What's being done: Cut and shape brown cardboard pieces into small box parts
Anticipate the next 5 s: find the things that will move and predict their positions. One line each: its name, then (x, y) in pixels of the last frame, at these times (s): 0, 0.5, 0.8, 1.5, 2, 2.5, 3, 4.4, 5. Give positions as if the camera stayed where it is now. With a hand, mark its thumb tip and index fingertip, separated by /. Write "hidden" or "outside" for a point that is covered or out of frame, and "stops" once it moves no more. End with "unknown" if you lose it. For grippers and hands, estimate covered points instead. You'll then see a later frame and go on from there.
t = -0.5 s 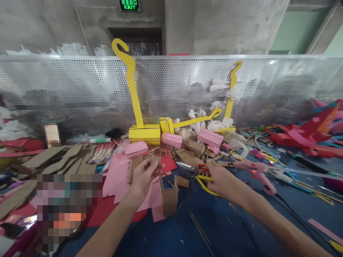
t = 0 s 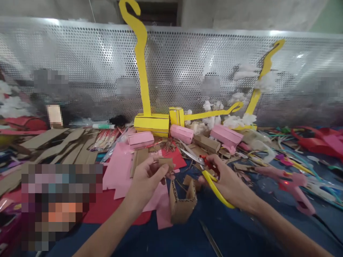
red and yellow scissors: (206, 170) (203, 183) (201, 183) (199, 183) (200, 184) (200, 183) (201, 184) (199, 184) (206, 177)
small brown cardboard piece: (166, 165) (172, 170) (171, 171) (170, 171) (169, 171) (166, 171) (171, 173) (171, 173) (175, 171)
left hand: (171, 164)/(169, 162) (178, 171)/(178, 175) (178, 175)/(181, 177) (179, 176)/(181, 179) (178, 176)/(182, 179) (177, 171)/(176, 179) (180, 174)/(181, 181) (182, 177)/(184, 182) (179, 171)/(179, 176)
right hand: (199, 178)/(204, 163) (203, 191)/(202, 173) (204, 190)/(199, 171) (204, 191)/(199, 174) (201, 191)/(201, 181) (197, 190)/(200, 183) (198, 194)/(202, 183) (201, 191)/(203, 182) (198, 181)/(207, 178)

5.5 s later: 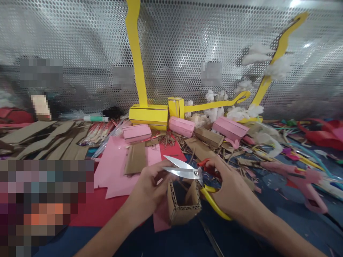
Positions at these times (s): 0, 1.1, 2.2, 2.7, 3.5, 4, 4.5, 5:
red and yellow scissors: (199, 178) (202, 179) (200, 178) (208, 174) (200, 175) stops
left hand: (179, 174)/(182, 177) (180, 173)/(182, 179) (178, 175)/(182, 179) (177, 168)/(178, 175) (173, 164)/(174, 163) (174, 165)/(175, 165) (174, 165)/(176, 168) (178, 170)/(180, 173)
right hand: (201, 185)/(203, 171) (203, 182)/(213, 181) (204, 183)/(207, 178) (200, 179)/(214, 179) (199, 185)/(201, 173) (202, 186)/(201, 179) (202, 188)/(205, 185) (203, 186)/(203, 179)

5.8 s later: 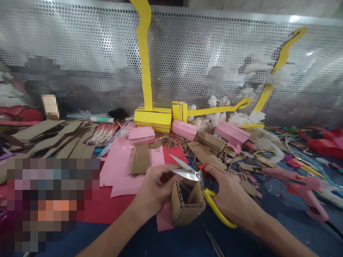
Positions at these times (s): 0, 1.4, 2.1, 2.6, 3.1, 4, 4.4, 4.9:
red and yellow scissors: (202, 180) (207, 174) (203, 179) (202, 180) (203, 181) stops
small brown cardboard piece: (173, 173) (171, 161) (174, 164) (174, 166) (174, 166) (173, 172) stops
left hand: (187, 178)/(190, 178) (175, 163)/(172, 160) (179, 167)/(179, 168) (183, 172)/(182, 169) (182, 172)/(183, 171) (186, 177)/(184, 180) (183, 175)/(184, 174) (185, 176)/(186, 175)
right hand: (204, 188)/(203, 181) (201, 182)/(209, 177) (202, 188)/(203, 180) (202, 190)/(204, 184) (206, 194)/(207, 190) (203, 192)/(206, 186) (201, 198)/(204, 181) (205, 194)/(209, 191)

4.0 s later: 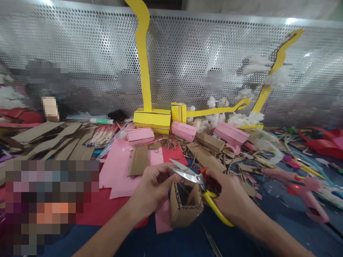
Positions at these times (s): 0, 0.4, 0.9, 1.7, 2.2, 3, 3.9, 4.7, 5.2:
small brown cardboard piece: (172, 173) (171, 170) (172, 172) (172, 173) (175, 169) (169, 164) (170, 168) (170, 169) (172, 171)
left hand: (184, 178)/(182, 181) (182, 176)/(182, 175) (183, 177)/(185, 176) (185, 179)/(187, 178) (180, 170)/(180, 174) (176, 168)/(176, 169) (179, 174)/(179, 174) (178, 173)/(181, 171) (181, 176)/(183, 176)
right hand: (202, 193)/(205, 187) (200, 199)/(203, 183) (204, 195)/(208, 192) (204, 193)/(206, 190) (200, 183)/(207, 185) (201, 190)/(204, 186) (206, 193)/(202, 186) (202, 191)/(203, 181) (204, 191)/(210, 193)

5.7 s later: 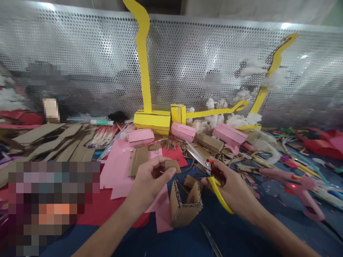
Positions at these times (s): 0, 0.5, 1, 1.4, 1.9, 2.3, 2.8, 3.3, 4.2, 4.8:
open brown cardboard box: (186, 204) (186, 204) (186, 204) (186, 204) (186, 204) (186, 204) (186, 204) (186, 204) (206, 210) (221, 251)
red and yellow scissors: (210, 172) (200, 181) (201, 182) (210, 169) (207, 171) (204, 172) (202, 175) (201, 177) (205, 175) (205, 175)
small brown cardboard piece: (172, 166) (169, 171) (169, 172) (171, 168) (168, 168) (167, 166) (172, 166) (174, 167) (195, 181) (192, 177)
left hand: (176, 169)/(176, 167) (180, 175)/(182, 172) (179, 174)/(182, 174) (175, 168)/(176, 169) (169, 166)/(171, 171) (169, 165)/(171, 159) (170, 167)/(174, 168) (169, 166)/(171, 167) (191, 178)/(194, 180) (189, 177)/(190, 178)
right hand: (202, 177)/(213, 177) (203, 191)/(205, 184) (203, 189)/(205, 180) (208, 177)/(214, 173) (205, 178)/(209, 172) (208, 179)/(205, 168) (209, 182)/(205, 172) (209, 182)/(205, 171) (200, 179)/(200, 185) (200, 179)/(200, 180)

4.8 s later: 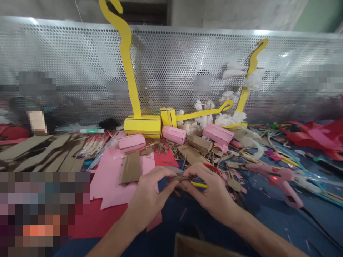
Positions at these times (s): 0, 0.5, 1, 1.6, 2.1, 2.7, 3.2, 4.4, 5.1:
small brown cardboard piece: (179, 179) (182, 180) (181, 185) (183, 195) (183, 187) stops
left hand: (176, 179)/(178, 180) (180, 180)/(183, 183) (180, 190)/(181, 195) (185, 204)/(185, 214) (184, 197)/(184, 197) (178, 190)/(183, 189) (182, 191)/(185, 192) (180, 190)/(183, 192) (178, 190)/(182, 193)
right hand: (187, 180)/(186, 181) (188, 181)/(188, 186) (187, 185)/(187, 186) (189, 199)/(189, 202) (192, 189)/(193, 194) (190, 190)/(188, 191) (191, 187)/(191, 191) (190, 188)/(189, 191) (190, 189)/(188, 194)

